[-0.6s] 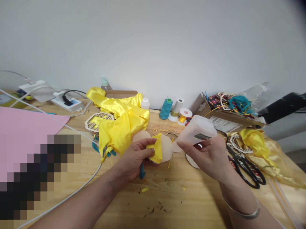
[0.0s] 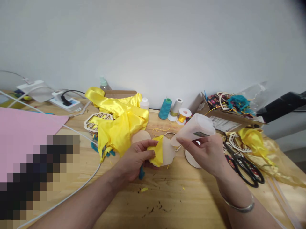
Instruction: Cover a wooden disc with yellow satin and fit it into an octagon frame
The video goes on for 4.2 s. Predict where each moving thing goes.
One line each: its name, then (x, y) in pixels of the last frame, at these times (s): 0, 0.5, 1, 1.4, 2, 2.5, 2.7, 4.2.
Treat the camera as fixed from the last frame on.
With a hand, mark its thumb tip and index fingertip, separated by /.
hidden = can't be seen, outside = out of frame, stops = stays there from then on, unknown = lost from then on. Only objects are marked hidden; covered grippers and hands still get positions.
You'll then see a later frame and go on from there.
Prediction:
translucent glue bottle: (194, 130) (196, 129) (191, 130) (204, 127) (191, 113) (163, 114) (157, 113) (157, 113)
left hand: (160, 154)/(160, 143) (160, 154)/(160, 144) (161, 155)/(160, 147) (160, 154)/(160, 145) (159, 156)/(160, 148) stops
right hand: (179, 138)/(184, 140) (179, 138)/(182, 141) (176, 138)/(179, 141) (183, 133)/(190, 137) (191, 132)/(193, 98) (163, 119)/(166, 121) (160, 118)/(157, 120) (123, 200)/(155, 139)

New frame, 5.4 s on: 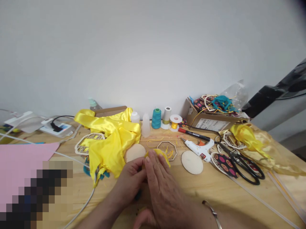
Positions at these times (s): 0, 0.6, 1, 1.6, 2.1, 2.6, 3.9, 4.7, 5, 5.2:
wooden disc with yellow satin and cords: (159, 159) (153, 163) (154, 162) (151, 159) (150, 158) (158, 166) (158, 165) (154, 161) stops
left hand: (155, 167)/(155, 170) (152, 163)/(145, 170) (152, 163)/(146, 168) (150, 160)/(143, 164) (149, 159)/(142, 162) (154, 168)/(148, 172) (155, 167)/(149, 171) (152, 162)/(145, 166) stops
right hand: outside/(148, 160) (136, 210)/(156, 154) (161, 182)/(172, 133) (162, 202)/(150, 160) (166, 203)/(153, 160) (175, 195)/(157, 151) (166, 175)/(164, 140) (165, 213)/(150, 167) (162, 221)/(147, 172) (162, 223)/(145, 175)

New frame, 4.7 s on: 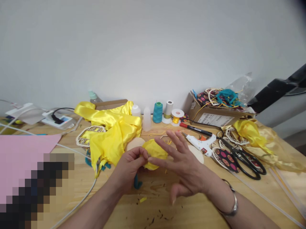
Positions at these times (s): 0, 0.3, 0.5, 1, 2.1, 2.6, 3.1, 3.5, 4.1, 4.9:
wooden disc with yellow satin and cords: (154, 154) (154, 154) (154, 154) (153, 153) (158, 159) (161, 165) (162, 165) (165, 171) (164, 169) (165, 177)
left hand: (152, 155)/(146, 158) (152, 155)/(146, 159) (152, 155)/(145, 159) (151, 154)/(144, 157) (155, 160)/(149, 163) (157, 165)/(153, 170) (158, 167)/(153, 171) (159, 172)/(155, 177) (158, 170)/(154, 173) (159, 177)/(154, 181)
right hand: (165, 204)/(150, 160) (162, 210)/(147, 165) (162, 213)/(145, 167) (170, 194)/(156, 159) (169, 147)/(169, 134) (164, 155)/(169, 156) (167, 149)/(168, 155) (165, 153)/(168, 158) (165, 153)/(166, 157) (166, 158)/(165, 159)

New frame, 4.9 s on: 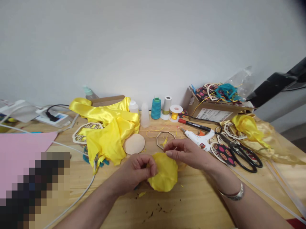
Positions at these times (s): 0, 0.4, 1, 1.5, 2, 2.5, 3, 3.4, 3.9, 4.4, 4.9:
wooden disc with yellow satin and cords: (164, 172) (166, 188) (164, 186) (166, 155) (157, 152) (156, 156) (156, 156) (159, 151) (159, 151) (158, 153) (158, 154)
left hand: (158, 172)/(153, 176) (155, 188)/(156, 193) (161, 184)/(161, 184) (135, 140)/(137, 135) (155, 153)/(159, 145) (152, 149)/(155, 144) (151, 148)/(155, 144) (152, 148)/(156, 144) (152, 149)/(155, 145) (154, 150)/(156, 148) (152, 151)/(155, 148)
right hand: (164, 153)/(163, 154) (165, 172)/(168, 173) (165, 170)/(170, 174) (170, 144)/(173, 149) (164, 143)/(169, 150) (163, 147)/(165, 152) (163, 146)/(166, 153) (166, 143)/(169, 149) (164, 143)/(169, 149) (164, 145)/(168, 152) (163, 145)/(168, 156)

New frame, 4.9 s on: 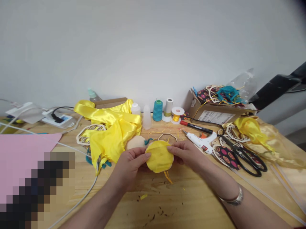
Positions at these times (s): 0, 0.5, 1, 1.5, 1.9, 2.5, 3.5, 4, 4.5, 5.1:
wooden disc with yellow satin and cords: (160, 156) (171, 193) (160, 183) (159, 182) (159, 184) (162, 180) (159, 182) stops
left hand: (154, 153)/(157, 150) (166, 183)/(170, 184) (158, 177)/(157, 180) (158, 177)/(156, 181) (151, 177)/(150, 185) (154, 173)/(151, 182) (143, 197)/(141, 190) (134, 190)/(143, 185) (153, 189)/(151, 181) (153, 188)/(154, 178)
right hand: (165, 147)/(170, 158) (183, 127)/(160, 142) (164, 143)/(162, 135) (164, 196)/(158, 169) (163, 197)/(158, 169) (169, 191)/(160, 172) (163, 206)/(155, 180) (163, 208)/(155, 181) (163, 206)/(154, 179) (162, 208)/(153, 178)

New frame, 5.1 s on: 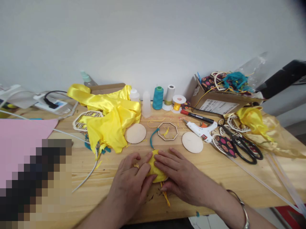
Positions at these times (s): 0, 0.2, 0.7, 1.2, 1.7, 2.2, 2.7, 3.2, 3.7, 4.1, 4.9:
wooden octagon frame: (168, 131) (168, 131) (167, 131) (182, 111) (160, 155) (158, 162) (159, 165) stops
left hand: (151, 173)/(152, 164) (150, 172)/(151, 170) (145, 167)/(148, 168) (139, 163)/(141, 157) (139, 157)/(144, 152) (147, 161)/(148, 155) (147, 162)/(149, 156) (148, 166)/(150, 154) (146, 168)/(150, 156) (145, 169)/(152, 156) (145, 169)/(149, 157)
right hand: (160, 190)/(152, 163) (175, 159)/(169, 146) (172, 137)/(171, 140) (192, 110)/(191, 116) (168, 142)/(175, 152) (167, 152)/(174, 158) (169, 156)/(176, 162) (167, 151)/(169, 155) stops

